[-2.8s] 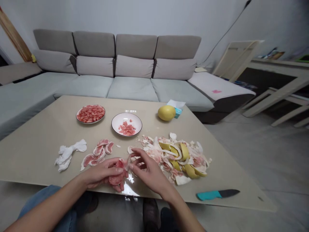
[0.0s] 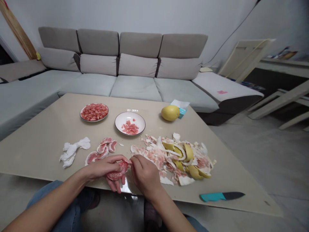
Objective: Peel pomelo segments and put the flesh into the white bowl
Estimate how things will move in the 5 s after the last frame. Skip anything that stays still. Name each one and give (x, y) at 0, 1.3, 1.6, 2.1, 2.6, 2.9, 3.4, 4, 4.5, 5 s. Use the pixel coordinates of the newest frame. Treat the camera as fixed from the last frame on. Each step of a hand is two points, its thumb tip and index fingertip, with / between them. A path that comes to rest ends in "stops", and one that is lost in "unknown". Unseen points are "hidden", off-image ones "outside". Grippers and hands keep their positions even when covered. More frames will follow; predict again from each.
pink pomelo segment: (117, 171) (128, 156) (123, 160) (122, 162) (122, 174) (119, 175) (116, 175) (115, 171) stops
thin pale pomelo membrane: hidden (142, 159) (139, 161) (136, 164) (143, 160) (148, 161) (146, 158) (143, 157) hidden hidden
left hand: (126, 169)/(130, 167) (125, 157)/(128, 152) (128, 163)/(128, 152) (127, 167)/(128, 156) (127, 175)/(134, 166) (123, 159)/(132, 172) (121, 151)/(134, 172) (119, 148)/(134, 166) (120, 149)/(129, 168) (119, 149)/(122, 171)
right hand: (134, 162)/(130, 162) (136, 157)/(136, 159) (135, 159)/(134, 162) (139, 165)/(132, 164) (151, 163)/(142, 156) (145, 158)/(145, 161) (143, 156)/(139, 153) (145, 158)/(142, 156) (139, 161)/(136, 156) (130, 162)/(125, 163)

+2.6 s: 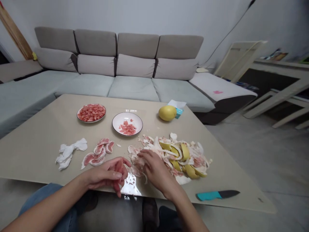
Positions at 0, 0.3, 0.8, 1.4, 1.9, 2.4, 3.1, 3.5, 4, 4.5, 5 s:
pink pomelo segment: (118, 175) (115, 177) (112, 176) (111, 172) (111, 171) (111, 170) (101, 156) (107, 156) (110, 154) stops
left hand: (123, 176)/(130, 166) (119, 160)/(129, 173) (117, 152)/(130, 173) (116, 149)/(131, 167) (117, 150)/(126, 169) (116, 149)/(119, 172) (109, 146)/(109, 156) (113, 156)/(118, 152) (116, 157)/(119, 156) (117, 157)/(119, 156) (117, 158)/(120, 154)
right hand: (148, 163)/(139, 157) (141, 159)/(142, 162) (140, 157)/(136, 154) (142, 158)/(138, 156) (136, 162)/(132, 157) (126, 162)/(122, 164) (116, 151)/(112, 142) (119, 158)/(115, 155) (120, 158)/(116, 153) (121, 154)/(121, 154) (120, 154)/(121, 152)

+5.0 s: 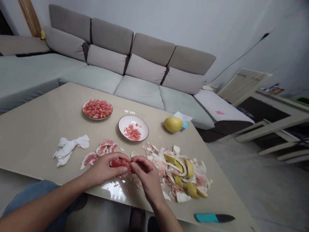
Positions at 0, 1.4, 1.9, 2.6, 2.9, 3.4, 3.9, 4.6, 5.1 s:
pink pomelo segment: (120, 164) (121, 165) (121, 169) (116, 169) (116, 171) (117, 172) (116, 174) (118, 174) (120, 164)
left hand: (129, 167)/(131, 162) (128, 166)/(130, 161) (126, 171)/(130, 166) (126, 165)/(129, 164) (124, 167)/(128, 167) (124, 168)/(123, 173) (128, 164)/(126, 168) (128, 163)/(126, 169) (125, 156)/(126, 159)
right hand: (132, 164)/(132, 161) (136, 162)/(134, 158) (141, 160)/(138, 158) (132, 168)/(127, 165) (131, 169)/(124, 166) (131, 168)/(128, 168) (131, 167)/(128, 166) (129, 169)/(126, 169) (138, 129)/(137, 129)

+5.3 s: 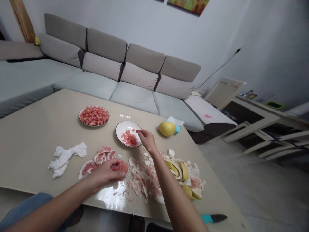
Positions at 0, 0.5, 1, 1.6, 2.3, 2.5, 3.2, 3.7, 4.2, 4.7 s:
pink pomelo segment: (120, 168) (125, 179) (127, 181) (125, 179) (119, 191) (119, 193) (122, 187) (120, 182) (123, 183) (124, 181)
left hand: (127, 173)/(127, 167) (131, 186)/(130, 176) (133, 192)/(131, 182) (132, 187)/(131, 176) (134, 185)/(132, 176) (133, 182)/(131, 176) (131, 174)/(131, 173) (126, 168)/(129, 170) (132, 181)/(130, 175) (133, 185)/(132, 175)
right hand: (138, 134)/(135, 134) (134, 186)/(133, 178) (137, 186)/(135, 185) (136, 183)/(135, 178) (135, 181)/(136, 177) (131, 186)/(131, 177) (138, 179)/(136, 185) (146, 175)/(141, 172) (143, 174)/(139, 176) (135, 183)/(134, 177)

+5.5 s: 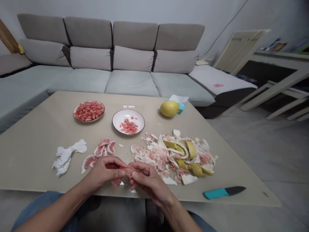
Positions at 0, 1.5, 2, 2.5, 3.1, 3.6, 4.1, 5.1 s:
pink pomelo segment: (117, 176) (116, 170) (115, 172) (117, 177) (116, 182) (117, 181) (116, 182) (108, 162)
left hand: (126, 171)/(126, 168) (124, 162)/(123, 159) (123, 162)/(123, 159) (129, 170)/(126, 167) (130, 174)/(128, 173) (130, 177)/(128, 174) (129, 175)/(129, 173) (116, 153)/(118, 151)
right hand: (133, 174)/(127, 170) (135, 163)/(133, 159) (135, 167)/(132, 163) (128, 173)/(127, 162) (130, 170)/(128, 171) (126, 176)/(128, 172) (135, 168)/(132, 169) (125, 127)/(123, 126)

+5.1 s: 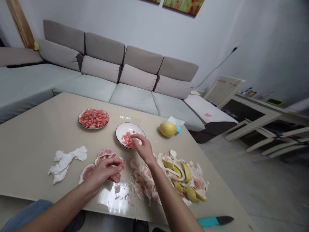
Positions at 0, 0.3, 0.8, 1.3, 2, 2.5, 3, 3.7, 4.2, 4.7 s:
pink pomelo segment: (115, 174) (121, 182) (121, 182) (126, 187) (124, 181) (122, 178) (125, 186) (124, 184) (126, 189) (122, 184)
left hand: (125, 166)/(124, 164) (132, 176)/(129, 173) (131, 180)/(131, 178) (134, 181)/(132, 178) (130, 174)/(130, 174) (127, 169)/(127, 167) (133, 180)/(131, 174) (135, 187)/(136, 179) (134, 184)/(131, 179) (135, 189)/(135, 179)
right hand: (133, 141)/(130, 139) (131, 181)/(128, 176) (136, 183)/(132, 184) (136, 181)/(135, 186) (137, 178)/(135, 186) (145, 177)/(142, 178) (146, 183)/(146, 187) (134, 188)/(132, 183) (137, 182)/(134, 184) (141, 175)/(135, 177)

